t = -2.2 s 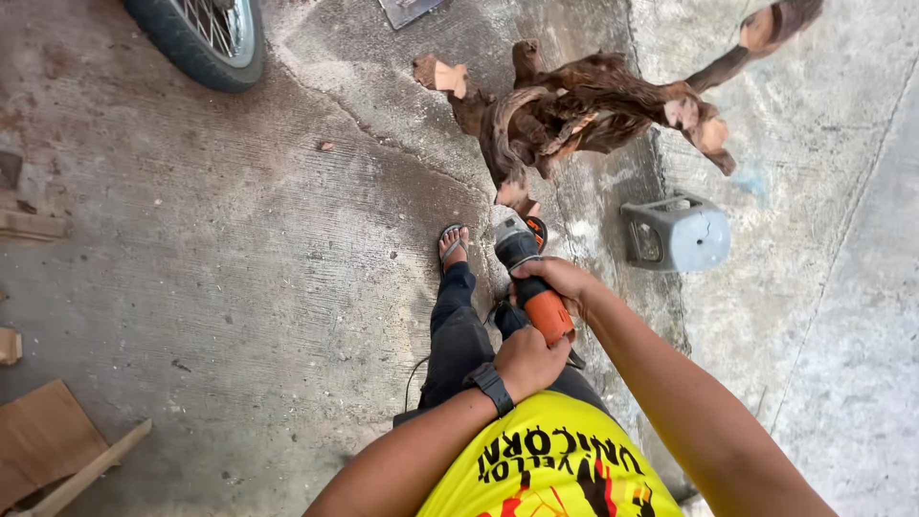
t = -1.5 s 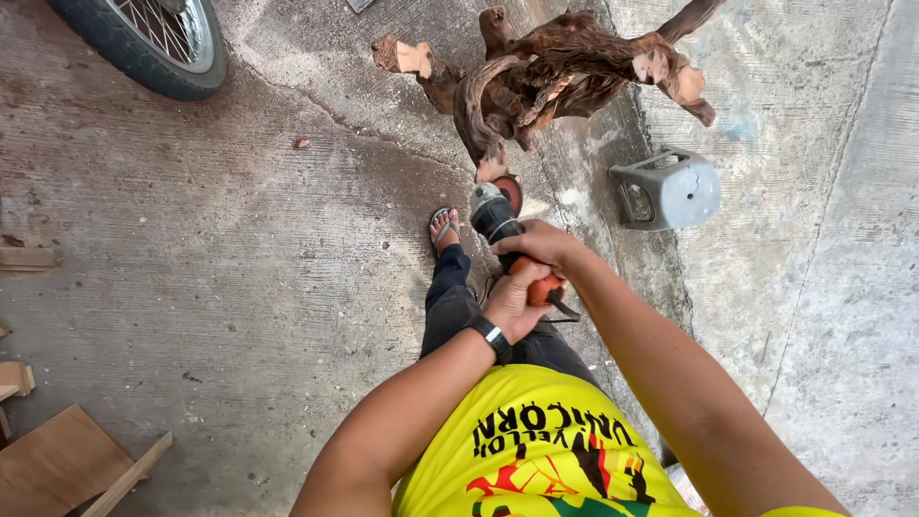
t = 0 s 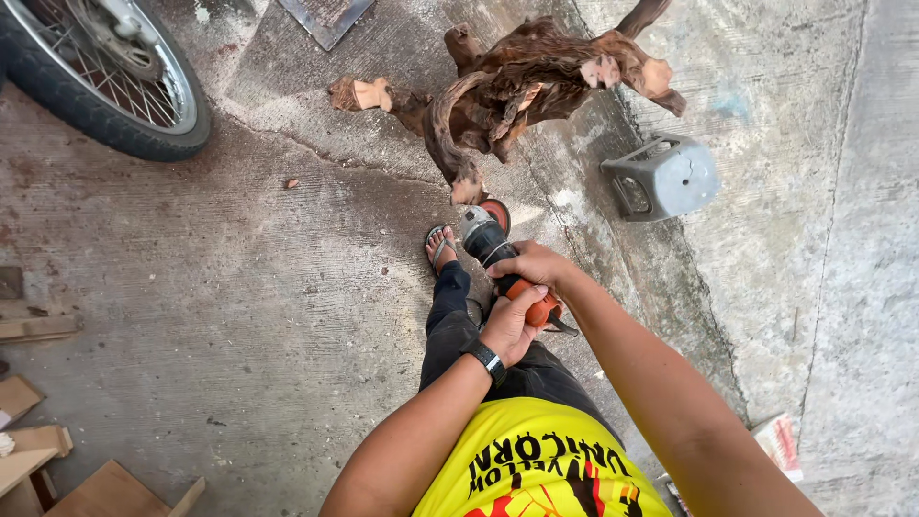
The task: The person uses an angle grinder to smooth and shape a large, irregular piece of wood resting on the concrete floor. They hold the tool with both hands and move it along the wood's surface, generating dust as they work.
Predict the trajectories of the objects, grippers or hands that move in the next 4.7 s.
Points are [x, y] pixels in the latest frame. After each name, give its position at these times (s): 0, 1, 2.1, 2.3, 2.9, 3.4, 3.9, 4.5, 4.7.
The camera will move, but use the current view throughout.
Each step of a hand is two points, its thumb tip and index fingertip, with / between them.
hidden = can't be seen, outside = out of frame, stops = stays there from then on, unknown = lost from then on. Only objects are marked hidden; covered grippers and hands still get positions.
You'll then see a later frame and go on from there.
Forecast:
orange and black angle grinder: [503, 264] [499, 269] [496, 264] [504, 256] [488, 264] [488, 255] [483, 259] [478, 273] [482, 271]
left hand: [549, 284]/[535, 285] [541, 291]/[527, 291] [537, 292]/[524, 288] [540, 292]/[526, 283] [528, 295]/[516, 294] [521, 288]/[511, 285] [517, 291]/[510, 289] [508, 305]/[503, 300] [512, 306]/[512, 296]
right hand: [491, 273]/[500, 268] [485, 272]/[491, 270] [479, 264]/[486, 262] [480, 260]/[488, 259] [475, 270]/[483, 267] [471, 259]/[484, 257] [476, 257]/[486, 256] [461, 279]/[474, 272] [462, 277]/[477, 273]

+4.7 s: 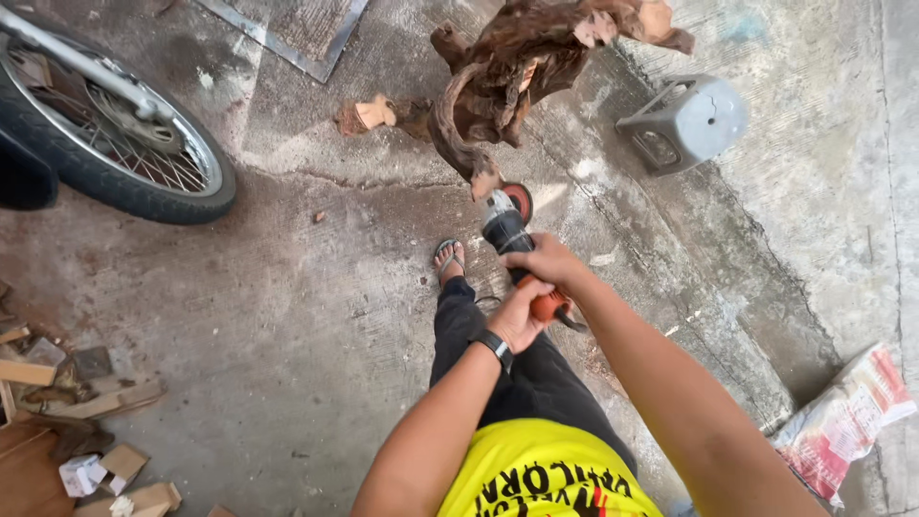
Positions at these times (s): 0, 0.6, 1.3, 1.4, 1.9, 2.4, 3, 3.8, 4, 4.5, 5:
orange and black angle grinder: [518, 254] [525, 256] [536, 276] [531, 272] [526, 266] [521, 265] [509, 263] [502, 261] [504, 252] [506, 247] [513, 247]
left hand: [557, 282]/[554, 273] [570, 282]/[565, 277] [586, 314]/[578, 301] [579, 309]/[568, 295] [574, 304]/[563, 287] [566, 306]/[558, 291] [543, 310]/[544, 297] [531, 310]/[533, 299] [525, 304]/[531, 292] [530, 296]/[535, 286] [538, 298]/[537, 287]
right hand: [500, 263]/[514, 257] [510, 270]/[524, 260] [517, 292]/[531, 277] [511, 286]/[527, 272] [507, 280]/[516, 263] [505, 277]/[515, 259] [490, 274]/[512, 258] [483, 270]/[508, 259] [482, 256]/[509, 249] [482, 253]/[506, 246] [491, 253]/[511, 246]

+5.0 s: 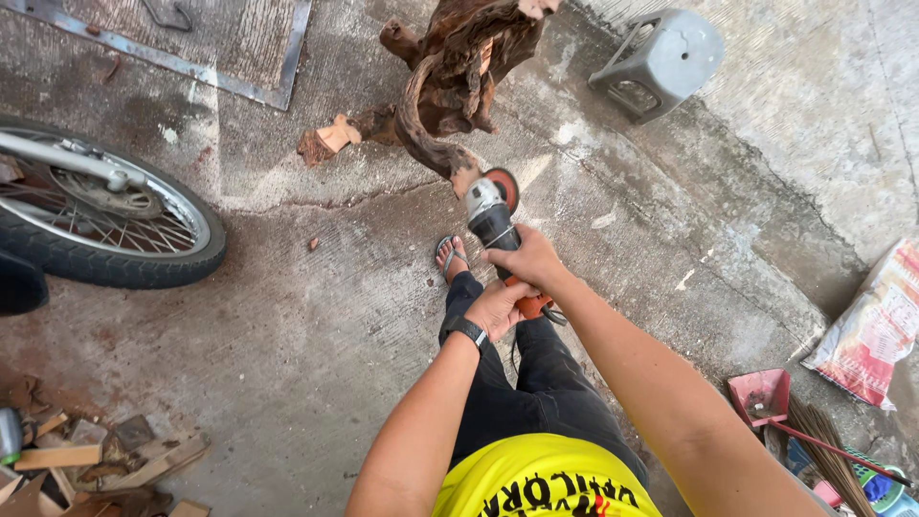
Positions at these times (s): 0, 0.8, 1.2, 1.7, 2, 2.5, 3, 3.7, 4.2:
orange and black angle grinder: [504, 244] [580, 266] [545, 257] [485, 212] [505, 206] [596, 185] [673, 160] [675, 186] [665, 177]
large gnarled wood root: [462, 66] [462, 66] [462, 66] [441, 49] [447, 64] [447, 69] [465, 85] [480, 96] [480, 96]
left hand: [541, 289]/[538, 277] [487, 236]/[472, 217] [400, 175]/[387, 158] [337, 150]/[326, 129] [366, 178]/[356, 174] [435, 220]/[411, 214] [462, 235]/[435, 234] [685, 178]/[682, 181] [673, 164]/[671, 171]
right hand: [483, 257]/[502, 244] [554, 269]/[567, 265] [520, 266]/[536, 260] [464, 226]/[480, 214] [486, 224]/[500, 211] [568, 206]/[586, 192] [650, 190]/[655, 166] [680, 209]/[665, 183] [671, 194]/[662, 176]

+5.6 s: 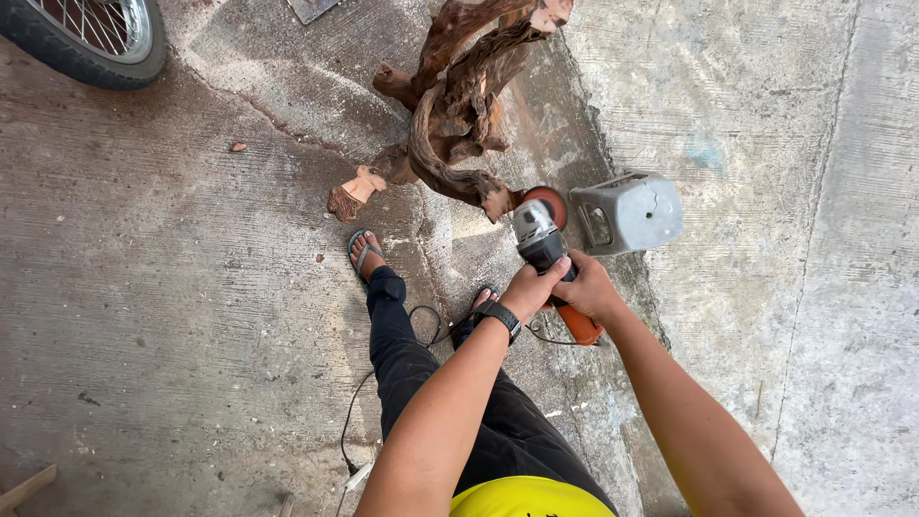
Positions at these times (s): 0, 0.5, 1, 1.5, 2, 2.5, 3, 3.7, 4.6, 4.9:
orange and black angle grinder: [553, 267] [545, 269] [544, 264] [540, 263] [541, 260] [578, 267] [552, 284] [539, 280] [533, 274] [532, 268]
left hand: [572, 259]/[558, 273] [559, 259]/[550, 280] [561, 255]/[548, 275] [555, 253]/[546, 273] [563, 251]/[546, 268] [596, 268]/[569, 277] [565, 279]/[557, 290] [544, 275]/[537, 287] [537, 272]/[536, 285] [538, 264]/[534, 276]
right hand: [547, 275]/[550, 264] [537, 281]/[541, 263] [541, 275]/[544, 264] [532, 274]/[538, 261] [530, 272]/[536, 257] [560, 280]/[566, 266] [545, 304]/[549, 273] [533, 289]/[541, 272] [524, 286]/[538, 267] [528, 278]/[539, 259]

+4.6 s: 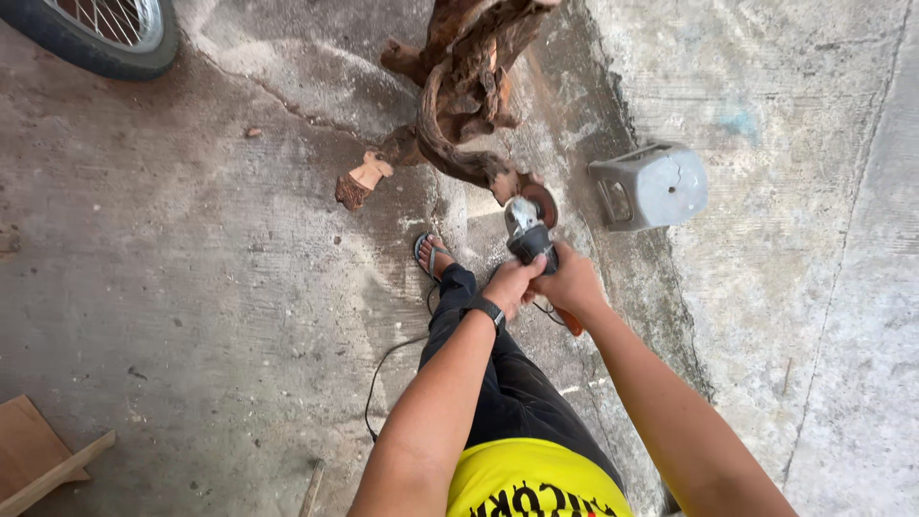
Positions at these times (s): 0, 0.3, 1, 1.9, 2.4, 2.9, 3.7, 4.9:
orange and black angle grinder: [540, 258] [540, 253] [538, 248] [584, 275] [556, 307] [543, 277] [534, 258] [597, 281]
left hand: [545, 256]/[545, 268] [546, 248]/[543, 260] [543, 239]/[537, 249] [441, 300]/[434, 267] [473, 344]/[459, 328] [554, 269]/[545, 276] [541, 245]/[535, 254] [570, 312]/[544, 306]
right hand: [530, 272]/[545, 252] [534, 264]/[546, 244] [533, 254]/[540, 243] [552, 290]/[566, 270] [537, 328]/[551, 305] [530, 297]/[542, 275] [533, 259]/[542, 261] [582, 309]/[590, 279]

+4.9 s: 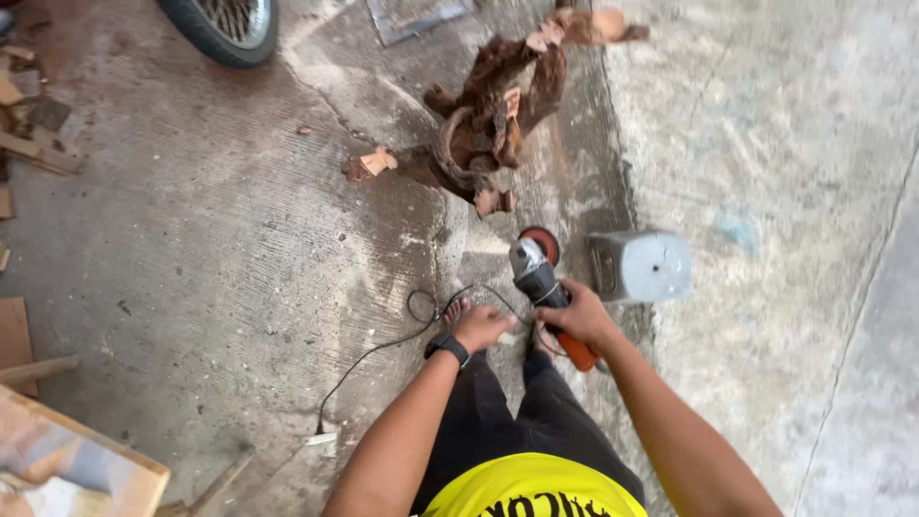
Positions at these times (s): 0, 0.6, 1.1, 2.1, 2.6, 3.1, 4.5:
orange and black angle grinder: [549, 296] [548, 279] [534, 274] [513, 266] [518, 263] [527, 254] [525, 269]
left hand: [517, 317]/[499, 315] [537, 282]/[531, 313] [548, 257]/[532, 269] [524, 251]/[512, 263] [536, 251]/[519, 261] [549, 246]/[522, 253] [536, 256]/[524, 266]
right hand: [528, 316]/[544, 296] [539, 296]/[544, 286] [531, 276]/[529, 275] [508, 267]/[512, 266] [518, 270]/[514, 260] [523, 265]/[514, 245] [528, 264]/[523, 263]

